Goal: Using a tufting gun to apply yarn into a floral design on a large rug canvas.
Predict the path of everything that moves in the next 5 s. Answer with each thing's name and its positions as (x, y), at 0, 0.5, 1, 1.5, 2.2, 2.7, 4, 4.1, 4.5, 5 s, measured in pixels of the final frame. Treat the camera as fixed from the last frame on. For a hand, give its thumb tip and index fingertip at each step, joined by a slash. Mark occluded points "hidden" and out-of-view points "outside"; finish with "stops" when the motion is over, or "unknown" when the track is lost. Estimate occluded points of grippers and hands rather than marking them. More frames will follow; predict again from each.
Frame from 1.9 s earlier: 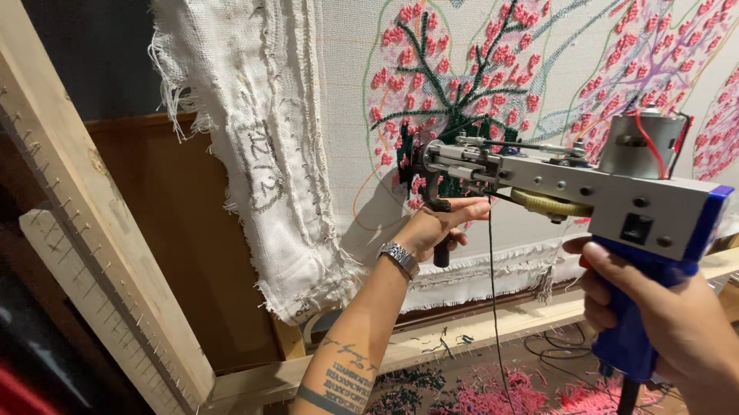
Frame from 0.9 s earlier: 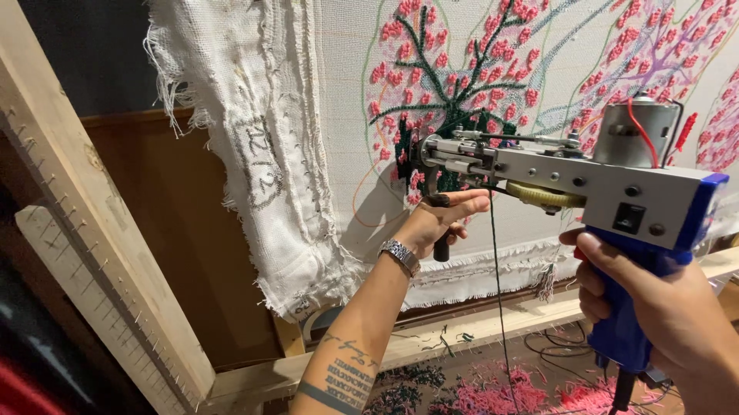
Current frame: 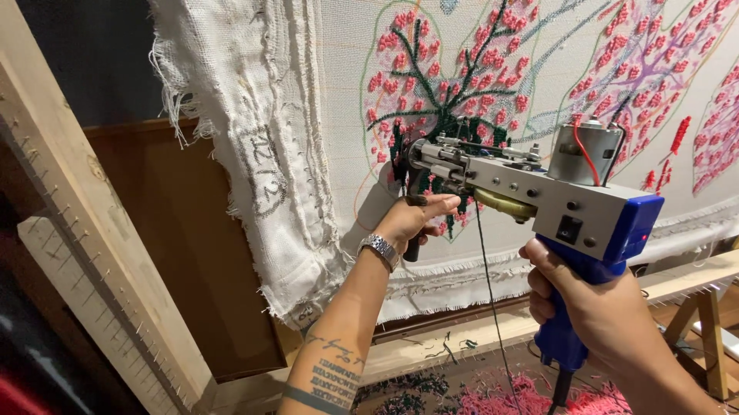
blue and silver tufting gun: (552, 201) (559, 205) (562, 201) (562, 196) (639, 202) (629, 206) (567, 192) (567, 192) (576, 188) (635, 197)
left hand: (455, 199)/(457, 200) (456, 200)/(456, 200) (458, 195)/(457, 200) (453, 192)/(455, 193) (499, 207)/(509, 209) (497, 232)/(500, 235) (471, 197)/(476, 200) (470, 197)/(474, 198) (468, 192)/(474, 195) (492, 208)/(506, 205)
right hand: (537, 253)/(529, 258) (543, 252)/(533, 262) (548, 249)/(537, 261) (546, 245)/(534, 255) (636, 261)/(600, 255) (625, 263)/(599, 255) (555, 244)/(548, 250) (557, 244)/(550, 253) (563, 242)/(553, 250) (630, 258)/(604, 249)

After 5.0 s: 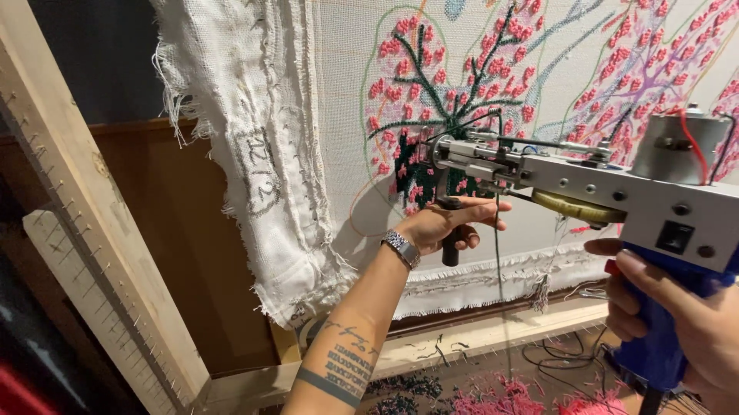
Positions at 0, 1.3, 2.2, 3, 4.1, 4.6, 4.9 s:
blue and silver tufting gun: (633, 201) (602, 192) (567, 191) (627, 205) (626, 196) (586, 184) (569, 180)
left hand: (489, 209)/(505, 207) (490, 215)/(493, 219) (469, 194)/(473, 202) (492, 214)/(506, 206) (502, 229)/(506, 235) (490, 198)/(495, 204) (479, 188)/(484, 202)
right hand: (626, 261)/(601, 253) (593, 244)/(572, 247) (548, 238)/(540, 249) (619, 263)/(588, 257) (623, 253)/(596, 248) (571, 235)/(559, 236) (557, 233)/(552, 239)

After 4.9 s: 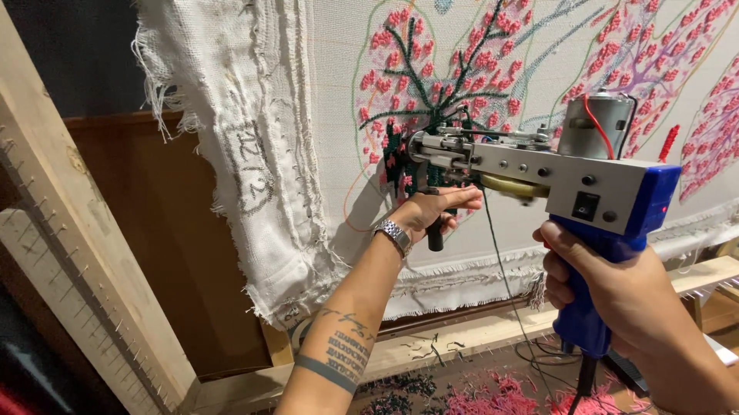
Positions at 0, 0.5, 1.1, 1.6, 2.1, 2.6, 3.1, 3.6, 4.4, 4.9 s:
blue and silver tufting gun: (563, 180) (566, 181) (626, 198) (663, 213) (675, 238) (670, 253) (657, 279) (645, 275) (647, 266) (638, 253)
left hand: (474, 187)/(479, 202) (474, 186)/(479, 201) (477, 212)/(496, 209) (524, 247)/(493, 215) (509, 271)/(458, 238) (529, 250)/(509, 227) (506, 281)/(514, 262) (506, 285)/(511, 287) (502, 282)/(504, 276) (477, 245)/(470, 268)
right hand: (554, 233)/(548, 238) (551, 230)/(542, 241) (623, 249)/(585, 251) (723, 291)/(656, 284) (724, 306)/(660, 296) (711, 316)/(633, 300) (690, 320)/(611, 310) (674, 316)/(601, 310) (670, 338)/(631, 313) (637, 309)/(621, 320)

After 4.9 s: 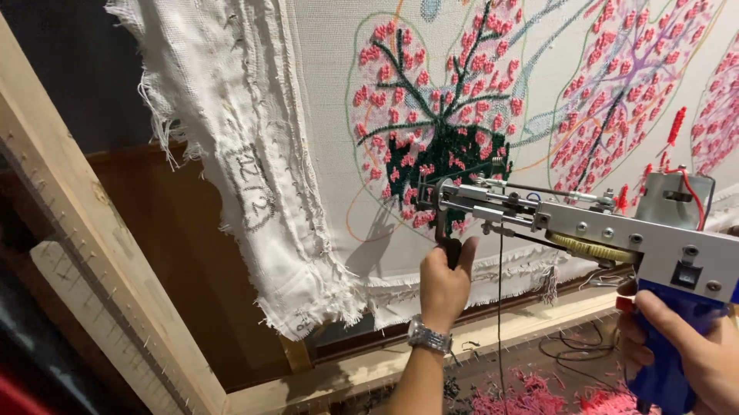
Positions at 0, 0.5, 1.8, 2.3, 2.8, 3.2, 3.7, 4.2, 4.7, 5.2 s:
blue and silver tufting gun: (637, 242) (621, 211) (537, 208) (551, 207) (547, 203) (551, 198) (555, 193) (582, 190) (659, 198) (686, 210)
left hand: (474, 243)/(469, 266) (446, 213)/(443, 246) (419, 195)/(419, 229) (418, 198)/(414, 234) (416, 194)/(412, 228) (416, 192)/(413, 227) (417, 187)/(414, 220) (439, 188)/(441, 206) (503, 220)/(515, 224) (510, 223)/(527, 227)
right hand: (642, 299)/(628, 311) (618, 265)/(618, 276) (521, 260)/(514, 262) (530, 254)/(521, 266) (527, 250)/(513, 257) (530, 246)/(522, 262) (537, 242)/(527, 255) (570, 241)/(551, 249) (667, 259)/(619, 252) (699, 268)/(647, 273)

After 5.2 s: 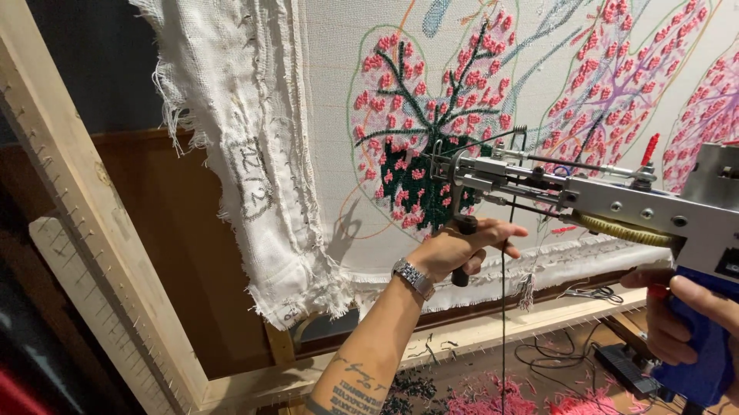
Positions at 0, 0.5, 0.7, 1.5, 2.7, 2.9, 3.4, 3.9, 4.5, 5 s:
blue and silver tufting gun: (670, 224) (667, 224) (660, 227) (657, 232) (587, 189) (585, 190) (590, 193) (553, 189) (587, 205) (574, 197)
left hand: (506, 229)/(522, 234) (505, 250)/(511, 255) (500, 235)/(508, 248) (496, 234)/(506, 247) (474, 218)/(478, 230) (479, 212)/(483, 225) (483, 219)/(481, 233) (470, 203)/(472, 214) (478, 217)/(478, 222) (477, 212)/(476, 218)
right hand: (679, 279)/(631, 283) (668, 283)/(623, 285) (656, 286)/(617, 291) (646, 296)/(605, 287) (582, 245)/(559, 251) (582, 249)/(560, 246) (587, 255)/(564, 251) (541, 246)/(528, 242) (580, 265)/(558, 255) (570, 258)/(551, 251)

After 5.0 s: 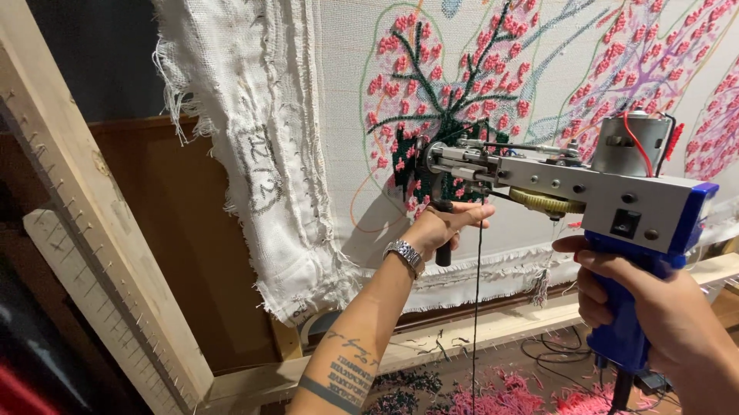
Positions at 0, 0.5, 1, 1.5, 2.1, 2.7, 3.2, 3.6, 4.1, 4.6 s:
blue and silver tufting gun: (595, 194) (556, 193) (561, 197) (561, 192) (588, 198) (644, 216) (649, 222) (664, 224) (665, 205) (682, 200)
left hand: (490, 209)/(487, 215) (473, 199)/(473, 207) (468, 199)/(467, 207) (463, 191)/(468, 190) (475, 195)/(480, 191) (505, 204)/(515, 203) (508, 223)/(515, 228) (430, 157)/(413, 147) (413, 130)/(408, 135) (431, 178)/(421, 156)
right hand: (590, 258)/(568, 250) (545, 252)/(526, 247) (543, 258)/(533, 256) (546, 251)/(533, 249) (571, 257)/(550, 244) (640, 286)/(600, 259) (648, 288)/(611, 269) (664, 298)/(614, 268) (682, 285)/(630, 257) (701, 283)/(645, 253)

